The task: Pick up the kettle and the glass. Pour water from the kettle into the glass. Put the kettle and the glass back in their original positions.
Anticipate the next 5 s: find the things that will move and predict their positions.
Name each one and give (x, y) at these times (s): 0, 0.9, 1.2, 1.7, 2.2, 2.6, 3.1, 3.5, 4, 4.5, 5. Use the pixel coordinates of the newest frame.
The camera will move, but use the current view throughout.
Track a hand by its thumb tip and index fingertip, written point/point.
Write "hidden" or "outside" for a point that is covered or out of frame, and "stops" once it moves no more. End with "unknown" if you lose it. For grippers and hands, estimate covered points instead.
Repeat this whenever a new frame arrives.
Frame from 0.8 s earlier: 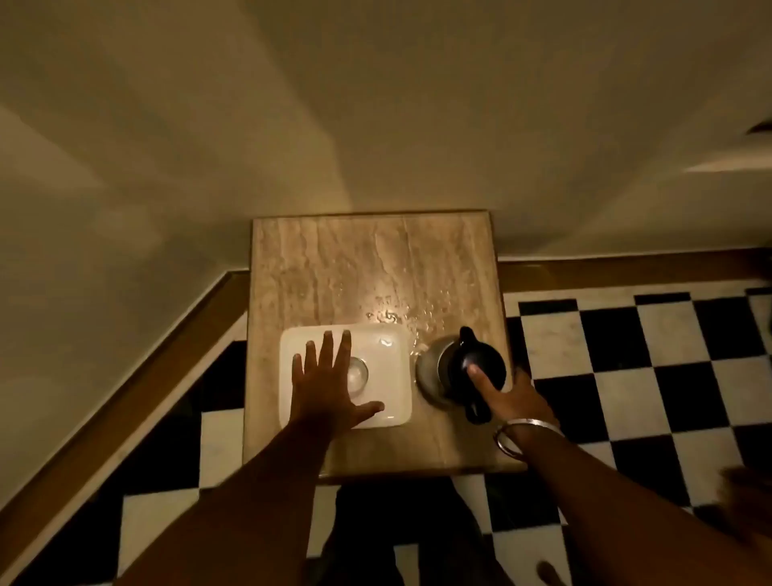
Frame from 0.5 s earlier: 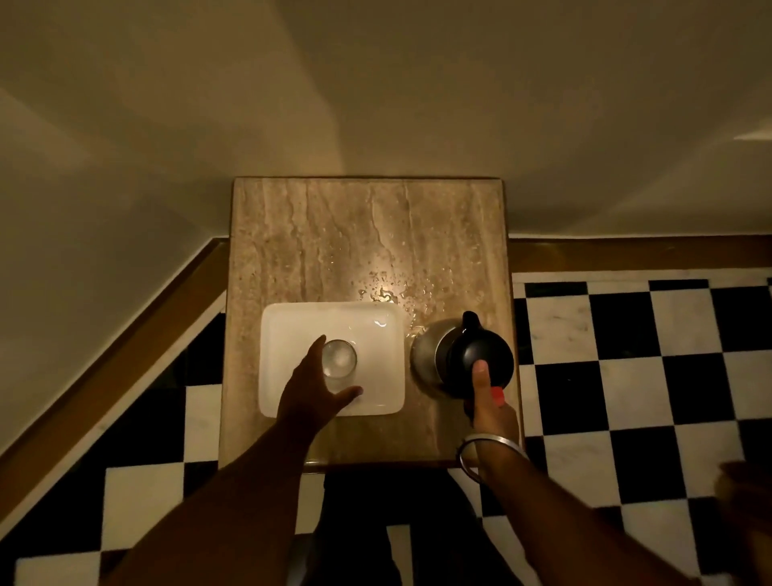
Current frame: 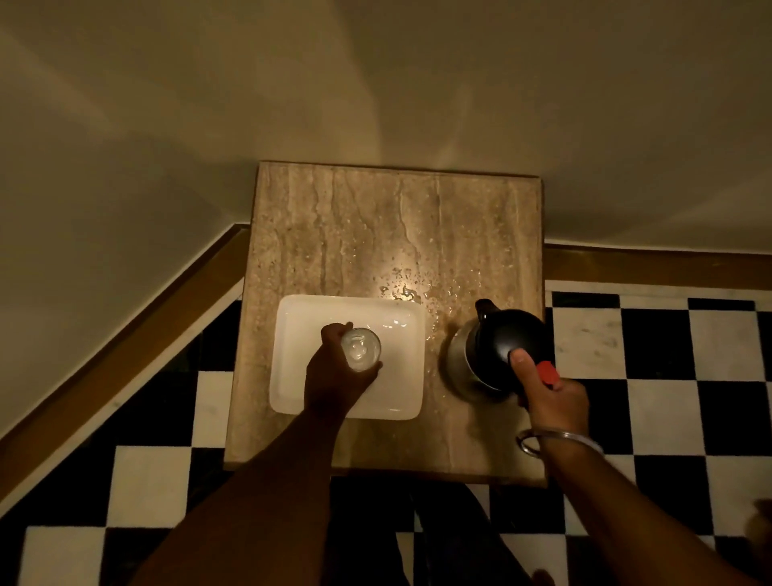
steel kettle with black lid: (497, 355) hidden hidden hidden hidden hidden hidden hidden hidden hidden (666, 504)
small clear drinking glass: (359, 349) (358, 358) (312, 404) (270, 441) (315, 453) (370, 433) hidden hidden (428, 541) (375, 430) (360, 398)
left hand: (385, 369)/(346, 331) (423, 381)/(366, 269) (407, 424)/(342, 257) (406, 455)/(319, 229) (465, 479)/(371, 194) (510, 451)/(410, 138) (585, 509)/(486, 191) (601, 546)/(503, 229) (553, 543)/(457, 283) (468, 453)/(378, 291) (395, 412)/(347, 339)

